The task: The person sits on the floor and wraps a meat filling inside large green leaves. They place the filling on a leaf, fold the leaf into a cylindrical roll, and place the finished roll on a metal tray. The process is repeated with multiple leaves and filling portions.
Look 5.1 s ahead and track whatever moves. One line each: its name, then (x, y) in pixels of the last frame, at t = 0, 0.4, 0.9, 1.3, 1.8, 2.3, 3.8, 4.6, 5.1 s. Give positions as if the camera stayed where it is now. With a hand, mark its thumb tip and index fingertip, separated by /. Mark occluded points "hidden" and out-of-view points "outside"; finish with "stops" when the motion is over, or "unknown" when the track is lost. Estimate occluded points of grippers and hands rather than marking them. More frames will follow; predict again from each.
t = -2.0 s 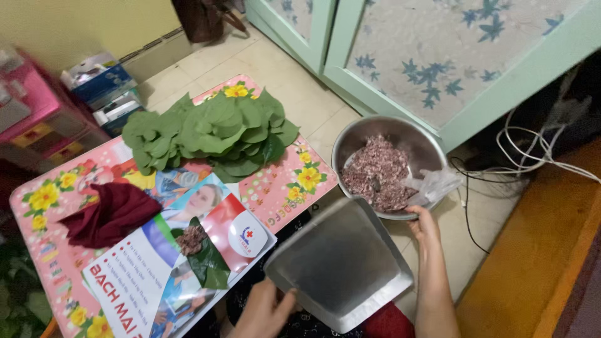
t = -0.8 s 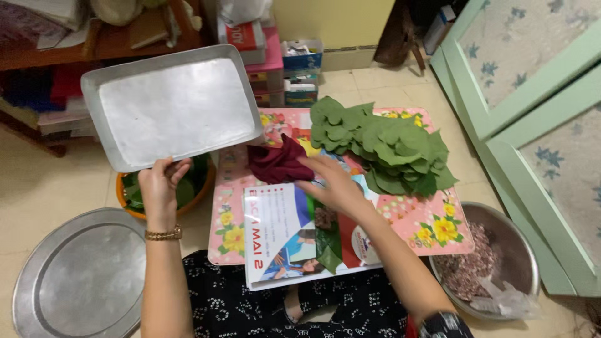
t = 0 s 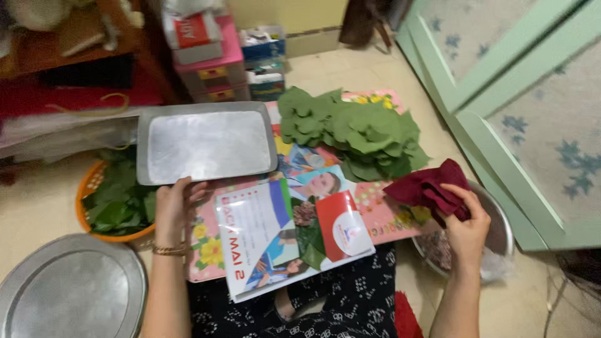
rectangular metal tray: (207, 143) (230, 148) stops
maroon cloth: (430, 190) (418, 204) stops
green leaf wrap with meat filling: (308, 230) (308, 230) (308, 230) (307, 230) (308, 233) (309, 237) (310, 243) stops
left hand: (186, 179)/(196, 185) (207, 182)/(212, 193) (294, 222)/(284, 200) (302, 225)/(290, 210) (305, 226)/(300, 208) (305, 235)/(303, 211) (305, 242)/(302, 226) (303, 241)/(301, 228) (306, 243)/(302, 233)
right hand: (439, 205)/(444, 185) (421, 224)/(417, 196) (324, 212)/(323, 204) (314, 209)/(314, 202) (311, 221)/(310, 203) (311, 223)/(310, 215) (317, 241)/(313, 224) (316, 240)/(313, 228) (317, 240)/(316, 229)

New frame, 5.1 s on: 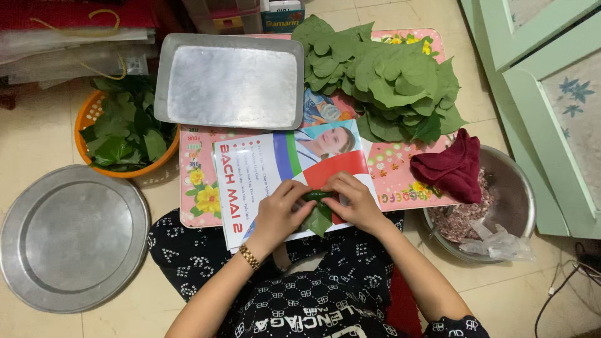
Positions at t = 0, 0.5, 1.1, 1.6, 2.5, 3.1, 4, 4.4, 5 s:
green leaf wrap with meat filling: (317, 206) (319, 211) (317, 213) (318, 212) (318, 220) (317, 221) (312, 220) (304, 193) (299, 181)
left hand: (313, 204)/(309, 192) (315, 213)/(310, 197) (314, 210)/(308, 204) (315, 212)/(311, 195) (314, 224)/(311, 214) (318, 228)/(312, 205) (306, 219)/(307, 207) (307, 205)/(306, 183) (303, 194)/(299, 168)
right hand: (325, 201)/(325, 190) (328, 206)/(327, 196) (326, 214)/(325, 209) (329, 209)/(327, 191) (325, 222)/(328, 216) (326, 225)/(328, 212) (322, 223)/(316, 209) (321, 202)/(312, 179) (333, 196)/(319, 170)

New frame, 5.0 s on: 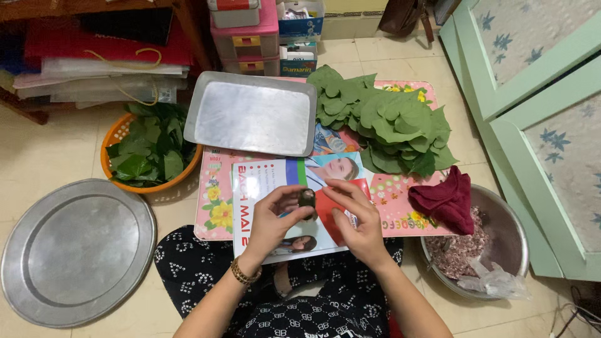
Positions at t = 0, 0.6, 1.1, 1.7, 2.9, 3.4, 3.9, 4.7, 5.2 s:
maroon cloth: (444, 201) (444, 201) (444, 201) (444, 201) (433, 177) (225, 124) (275, 127) (274, 95) (282, 96)
green leaf wrap with meat filling: (306, 199) (295, 188) (298, 189) (292, 189) (235, 178) (232, 169) (235, 171) (231, 178) (229, 157)
left hand: (309, 211)/(306, 187) (290, 190)/(298, 182) (292, 191)/(299, 183) (286, 192)/(292, 183) (230, 176)/(217, 148) (234, 174)/(213, 139) (238, 176)/(218, 141) (234, 183)/(220, 142) (230, 161)/(228, 131)
right hand: (336, 212)/(325, 189) (315, 216)/(312, 190) (315, 211)/(312, 184) (311, 214)/(307, 196) (427, 189)/(479, 159) (245, 131)/(219, 90) (292, 130)/(272, 85) (278, 109)/(270, 70) (284, 92)/(287, 64)

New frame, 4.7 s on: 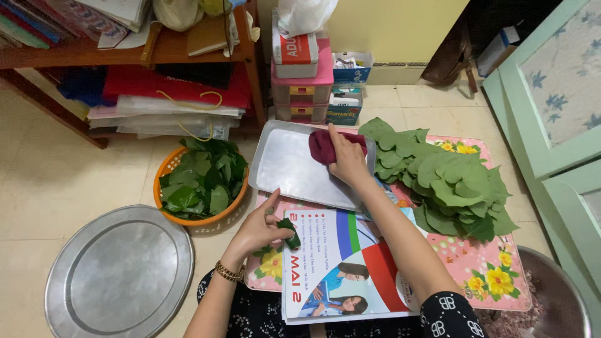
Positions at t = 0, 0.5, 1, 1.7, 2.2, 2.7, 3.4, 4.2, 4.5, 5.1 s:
maroon cloth: (329, 146) (336, 148) (303, 20) (291, 44) (300, 50) stops
green leaf wrap with meat filling: (289, 234) (293, 214) (296, 186) (299, 183) (342, 193) (363, 194) (365, 197) stops
left hand: (289, 236)/(276, 190) (290, 215)/(286, 182) (294, 186)/(290, 165) (297, 184)/(295, 168) (341, 195)/(336, 189) (360, 198)/(350, 194) (413, 200)/(407, 192) (462, 243)/(459, 239) (456, 254)/(449, 250) (469, 242)/(447, 240)
right hand: (331, 159)/(330, 124) (341, 146)/(345, 118) (312, 37)/outside (298, 67)/(314, 15) (374, 152)/(383, 112) (431, 259)/(435, 233) (484, 283)/(484, 266) (469, 250)/(475, 236) (468, 260)/(471, 257) (505, 257)/(499, 251)

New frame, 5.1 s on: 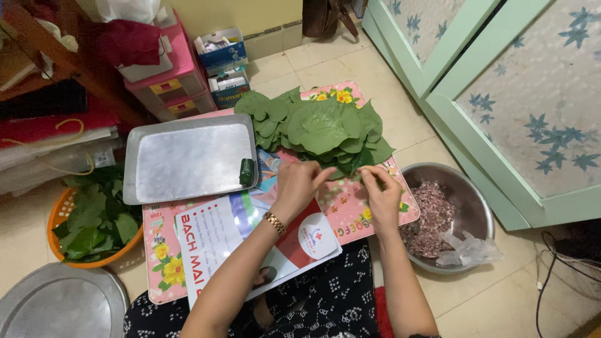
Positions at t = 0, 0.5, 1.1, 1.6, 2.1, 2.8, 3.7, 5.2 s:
heart-shaped green leaf: (362, 175) (352, 193) (357, 192) (357, 192) (357, 192) (321, 216) (279, 224) (269, 227)
heart-shaped green leaf: (322, 130) (322, 132) (283, 227) (274, 241) (281, 230) (283, 227) (257, 214) (253, 217)
left hand: (333, 172)/(319, 178) (308, 142)/(302, 143) (285, 208)/(284, 201) (288, 230)/(283, 215) (289, 223)/(283, 208) (280, 219)/(278, 203) (264, 217)/(268, 209) (269, 224)/(247, 203)
right hand: (365, 174)/(361, 171) (342, 197)/(346, 182) (304, 212)/(292, 197) (294, 233)/(290, 224) (310, 211)/(305, 207) (322, 201)/(321, 195) (290, 215)/(292, 211) (277, 219)/(277, 207)

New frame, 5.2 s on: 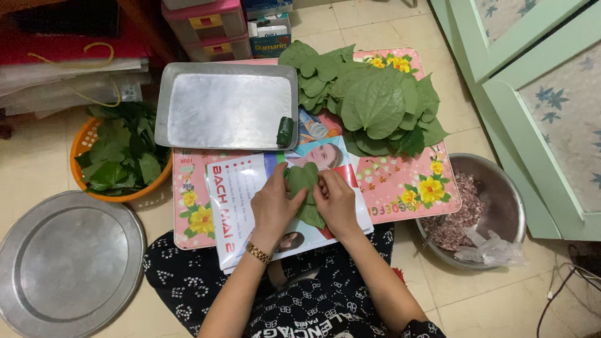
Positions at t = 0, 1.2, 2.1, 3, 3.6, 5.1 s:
left hand: (306, 190)/(287, 165) (304, 206)/(305, 193) (308, 211)/(305, 192) stops
right hand: (315, 187)/(318, 174) (321, 197)/(317, 183) (321, 201)/(312, 185) (320, 203)/(315, 188) (323, 203)/(317, 189) (321, 201)/(313, 182)

